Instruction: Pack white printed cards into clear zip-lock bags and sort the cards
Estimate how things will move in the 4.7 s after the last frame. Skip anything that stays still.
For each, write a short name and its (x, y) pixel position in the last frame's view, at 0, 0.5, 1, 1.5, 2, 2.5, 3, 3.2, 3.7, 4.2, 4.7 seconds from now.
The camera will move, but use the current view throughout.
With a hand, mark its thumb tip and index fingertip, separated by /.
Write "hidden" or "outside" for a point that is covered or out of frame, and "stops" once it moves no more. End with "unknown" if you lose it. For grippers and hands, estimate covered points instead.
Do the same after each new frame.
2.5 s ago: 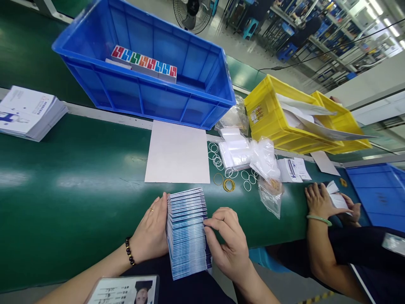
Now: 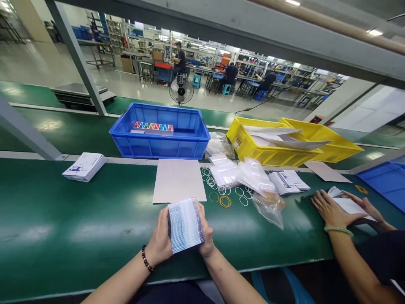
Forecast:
stack of printed cards with blue backs: (185, 225) (183, 210) (183, 214) (183, 216) stops
left hand: (184, 230)/(174, 202) (189, 225)/(165, 196) stops

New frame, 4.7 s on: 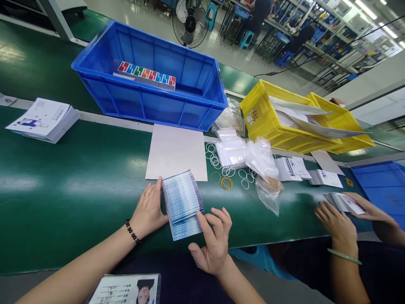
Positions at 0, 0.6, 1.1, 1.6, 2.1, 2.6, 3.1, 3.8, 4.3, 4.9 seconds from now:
right hand: (193, 246)/(197, 212) (193, 246)/(195, 219) (190, 243)/(195, 210) (192, 242)/(195, 215) (190, 240)/(196, 205) (190, 235)/(195, 212) (185, 234)/(194, 198) (187, 234)/(194, 203) (183, 231)/(193, 199) (181, 229)/(193, 193)

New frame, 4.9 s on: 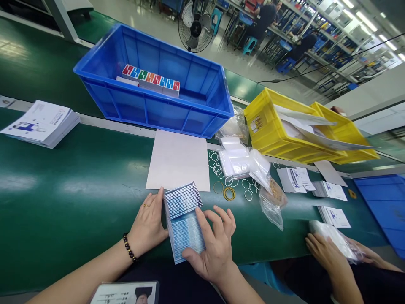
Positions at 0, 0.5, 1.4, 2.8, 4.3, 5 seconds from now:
left hand: (173, 218)/(166, 188) (173, 218)/(166, 188) (174, 217)/(166, 189) (172, 216)/(164, 187) (172, 215)/(164, 186) (172, 216)/(171, 200)
right hand: (183, 252)/(196, 209) (183, 249)/(195, 216) (181, 246)/(194, 210) (178, 242)/(195, 201) (174, 238)/(189, 201) (218, 203)/(190, 184)

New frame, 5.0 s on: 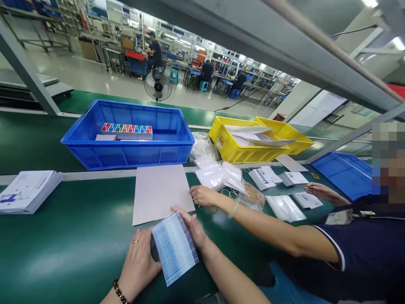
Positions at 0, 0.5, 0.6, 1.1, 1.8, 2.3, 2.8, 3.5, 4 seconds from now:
stack of printed cards with blue backs: (174, 247) (175, 254) (174, 252) (172, 266) (167, 229) (160, 198) (169, 194) stops
left hand: (162, 246)/(159, 230) (153, 232)/(161, 233) (154, 226)/(164, 233) (150, 261)/(166, 234) (160, 238)/(165, 230) (174, 206)/(175, 202) (212, 242)/(211, 245) (214, 254)/(213, 252) (215, 255)/(213, 252)
right hand: (194, 214)/(172, 207) (207, 227)/(175, 215) (200, 229)/(167, 229) (173, 228)/(162, 229) (202, 225)/(182, 218) (178, 191)/(181, 183) (211, 181)/(208, 177) (238, 190)/(236, 184) (232, 189)/(234, 188)

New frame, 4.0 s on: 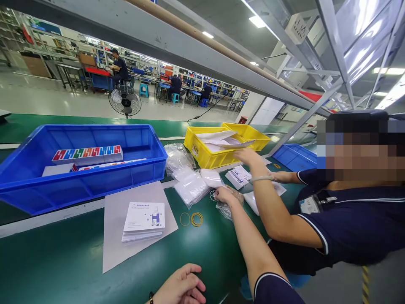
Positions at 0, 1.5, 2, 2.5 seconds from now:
white rubber bands: (213, 195) (242, 190) hidden hidden
right hand: (212, 195)/(213, 194) (240, 189)/(239, 187) unknown

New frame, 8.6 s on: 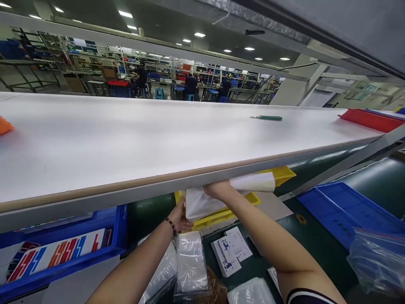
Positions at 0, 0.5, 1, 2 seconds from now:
white paper-wrapped package: (209, 199) (195, 298) hidden outside
right hand: (203, 180)/(200, 175) (210, 298)/outside unknown

